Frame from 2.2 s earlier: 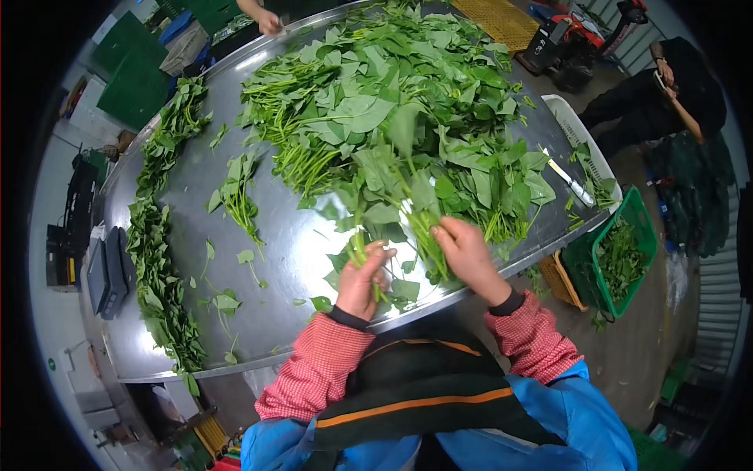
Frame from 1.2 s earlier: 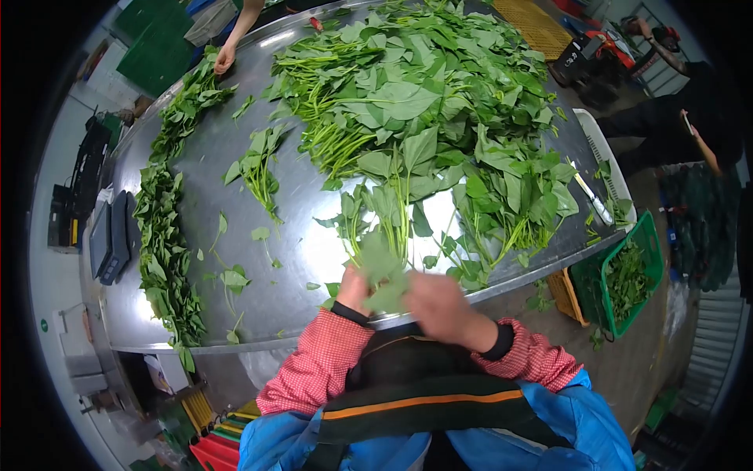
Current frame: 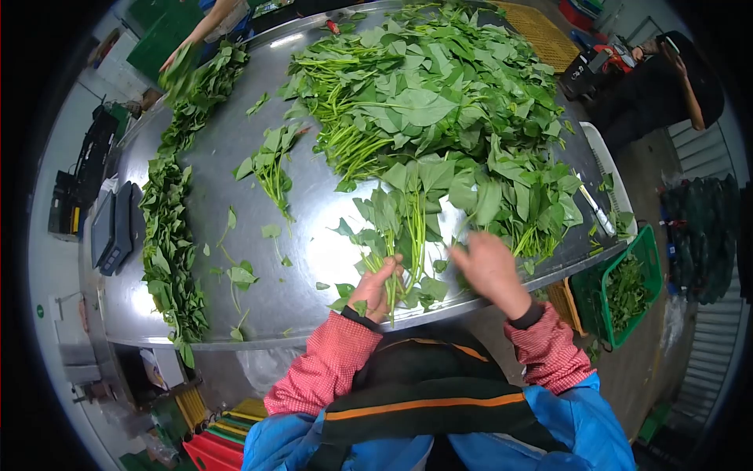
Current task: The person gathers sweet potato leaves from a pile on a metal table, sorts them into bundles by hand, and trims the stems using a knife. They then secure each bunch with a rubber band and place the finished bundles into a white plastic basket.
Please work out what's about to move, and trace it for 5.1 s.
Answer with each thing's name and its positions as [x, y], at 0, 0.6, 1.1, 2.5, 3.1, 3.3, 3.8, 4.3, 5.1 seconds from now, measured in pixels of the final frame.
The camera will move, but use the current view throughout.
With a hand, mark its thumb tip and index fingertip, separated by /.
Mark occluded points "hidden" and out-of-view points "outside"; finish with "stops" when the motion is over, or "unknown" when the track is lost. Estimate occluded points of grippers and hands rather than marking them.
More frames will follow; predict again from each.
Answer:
large bunch of sweet potato leaves: [382, 241] [378, 234] [388, 227] [361, 231] [370, 241] [371, 242] [338, 235] [318, 225] [412, 214]
left hand: [390, 259]/[398, 257] [404, 265]/[403, 259] [411, 249]/[414, 250] [394, 246]/[393, 241] [406, 277]/[400, 271] [407, 270]/[400, 267] [368, 255]/[365, 252] [355, 254]/[349, 250] [431, 248]/[428, 246]
right hand: [457, 240]/[470, 249] [417, 282]/[424, 275] [501, 247]/[507, 256] [440, 322]/[440, 312] [410, 260]/[410, 263] [418, 269]/[422, 266] [451, 273]/[446, 263] [403, 274]/[416, 267] [490, 267]/[492, 257]

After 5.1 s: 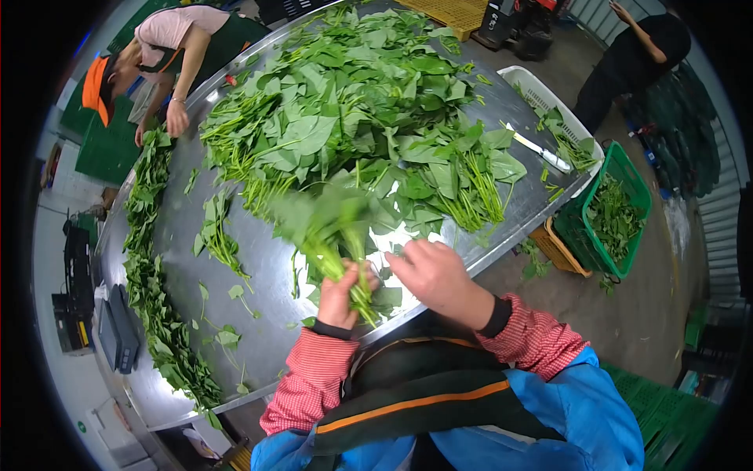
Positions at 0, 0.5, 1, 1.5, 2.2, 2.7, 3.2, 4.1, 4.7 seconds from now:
large bunch of sweet potato leaves: [326, 241] [331, 243] [353, 242] [283, 275] [347, 230] [356, 229] [319, 257] [275, 318] [326, 245]
clump of loose leaf scraps: hidden hidden hidden hidden hidden [514, 147] [516, 148] [410, 220] [596, 106]
left hand: [355, 266]/[353, 264] [358, 263]/[360, 260] [395, 263]/[391, 255] [325, 276]/[316, 277] [386, 244]/[376, 243] [393, 239]/[384, 240] [353, 258]/[348, 262] [306, 315]/[308, 321] [357, 255]/[358, 261]
right hand: [409, 268]/[406, 258] [482, 193]/[482, 201] [414, 269]/[423, 268] [474, 192]/[484, 179] [482, 191]/[491, 188] [505, 179]/[501, 175] [507, 178]/[517, 163] [375, 266]/[364, 215] [604, 163]/[627, 116]

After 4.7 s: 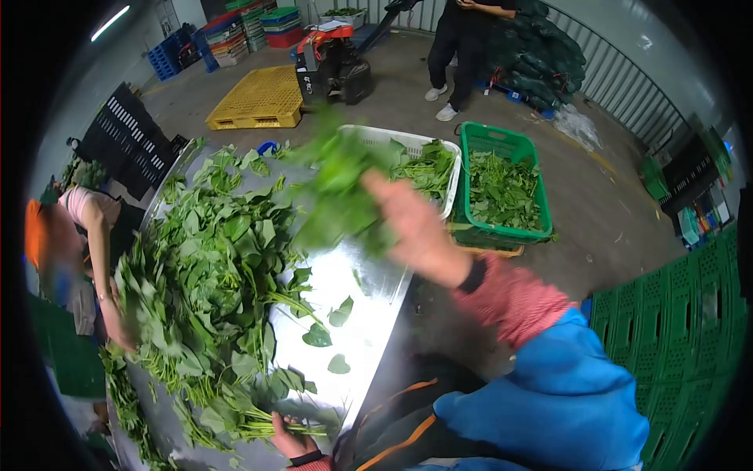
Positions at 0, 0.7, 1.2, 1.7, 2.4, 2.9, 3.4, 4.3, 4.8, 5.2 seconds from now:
large bunch of sweet potato leaves: [249, 418] [259, 418] [267, 435] [265, 407] [256, 403] outside outside outside stops
clump of loose leaf scraps: [341, 188] [374, 184] hidden hidden hidden hidden hidden hidden hidden hidden
left hand: [273, 413]/[277, 416] [282, 411]/[286, 415] [283, 426]/[286, 428] [282, 403]/[289, 400] [292, 421]/[281, 420] outside outside outside outside outside
right hand: [392, 230]/[370, 174] [315, 308]/[323, 299] [330, 323]/[331, 320] [343, 240]/[347, 237] [308, 401]/[309, 399] [255, 470]/[256, 468] outside outside outside outside

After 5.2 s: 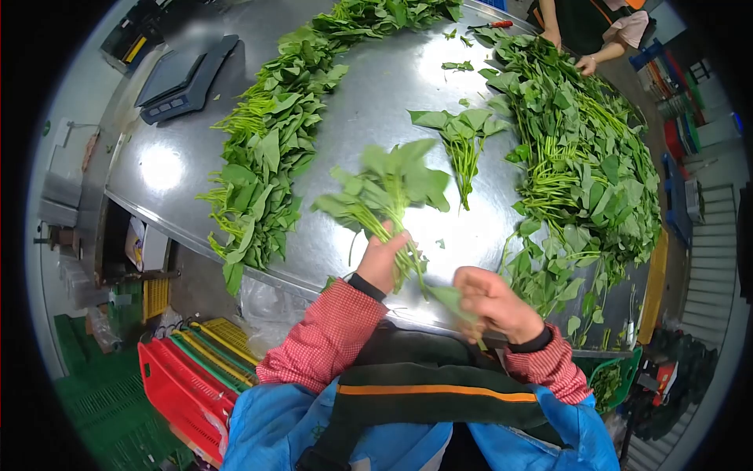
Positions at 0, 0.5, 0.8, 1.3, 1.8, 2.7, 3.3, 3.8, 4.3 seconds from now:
large bunch of sweet potato leaves: [379, 203] [361, 186] [354, 188] [400, 218] [252, 179] [260, 190] hidden hidden hidden
small bunch of sweet potato leaves: [461, 144] [461, 144] [461, 144] [461, 144] [461, 144] [476, 151] [529, 178] [578, 276] [620, 195]
left hand: [407, 236]/[408, 225] [394, 215]/[390, 199] [384, 215]/[381, 206] [394, 287]/[405, 271] [249, 277]/[261, 265] [395, 256]/[402, 242] [464, 262]/[469, 255] [492, 298]/[503, 281] [487, 292]/[488, 275]
right hand: [463, 306]/[458, 301] [428, 263]/[436, 274] [444, 291]/[453, 290] [388, 303]/[351, 256] [255, 191]/[248, 166] [482, 182]/[474, 180] [517, 233]/[494, 225] [512, 284]/[509, 264] [567, 178]/[565, 152]

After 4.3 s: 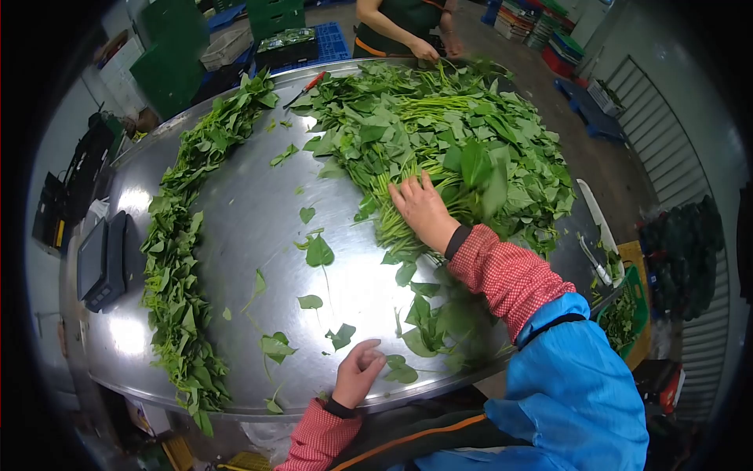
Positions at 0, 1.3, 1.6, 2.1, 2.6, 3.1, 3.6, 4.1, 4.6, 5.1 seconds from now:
white-handled knife: [594, 261] [594, 261] [594, 261] [588, 266] [581, 271] [598, 257] stops
thick handful of leafy stems: [418, 194] [513, 309] [530, 305] [547, 297] [546, 281] [555, 270] stops
thin bunch of leafy stems: hidden hidden hidden hidden hidden hidden hidden [534, 269] [476, 271] [482, 286]
left hand: [383, 361]/[379, 344] [537, 298]/[530, 289] [556, 293]/[550, 280] [573, 281]/[564, 275] [571, 267]/[570, 252] [532, 318]/[551, 285] [525, 283]/[517, 275] [536, 294]/[533, 294] [492, 283]/[489, 282] [491, 297]/[492, 298]
right hand: [411, 206]/[393, 183] [584, 275]/[582, 264] [602, 268]/[604, 264] [607, 278]/[606, 270] [594, 278]/[596, 280] [600, 270]/[605, 262] [554, 290]/[561, 282] [545, 307]/[545, 307] [531, 344]/[533, 341] [554, 277]/[554, 279]

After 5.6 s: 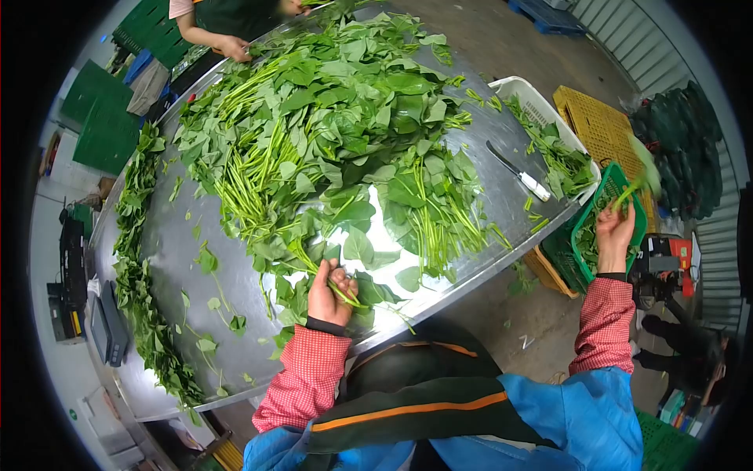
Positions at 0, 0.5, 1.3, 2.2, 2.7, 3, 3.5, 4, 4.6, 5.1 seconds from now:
thin bunch of leafy stems: [308, 259] [321, 242] [276, 234] [333, 240] [338, 238] [336, 241] [318, 239] [256, 253] [307, 245] [324, 261]
left hand: [324, 261]/[333, 261] [344, 250]/[356, 250] [300, 241]/[307, 238] [372, 272]/[370, 273] [368, 277]/[370, 274] [371, 283]/[371, 280] [352, 278]/[355, 277] [287, 272]/[288, 269] [335, 267]/[338, 266] [359, 289]/[353, 284]
right hand: [623, 199]/[615, 196] [428, 207]/[432, 207] [409, 289]/[410, 289] [372, 273]/[381, 264] [366, 267]/[374, 263] [366, 271]/[372, 269] [387, 260]/[381, 264] [387, 300]/[397, 284] [426, 230]/[429, 231] [365, 294]/[362, 281]

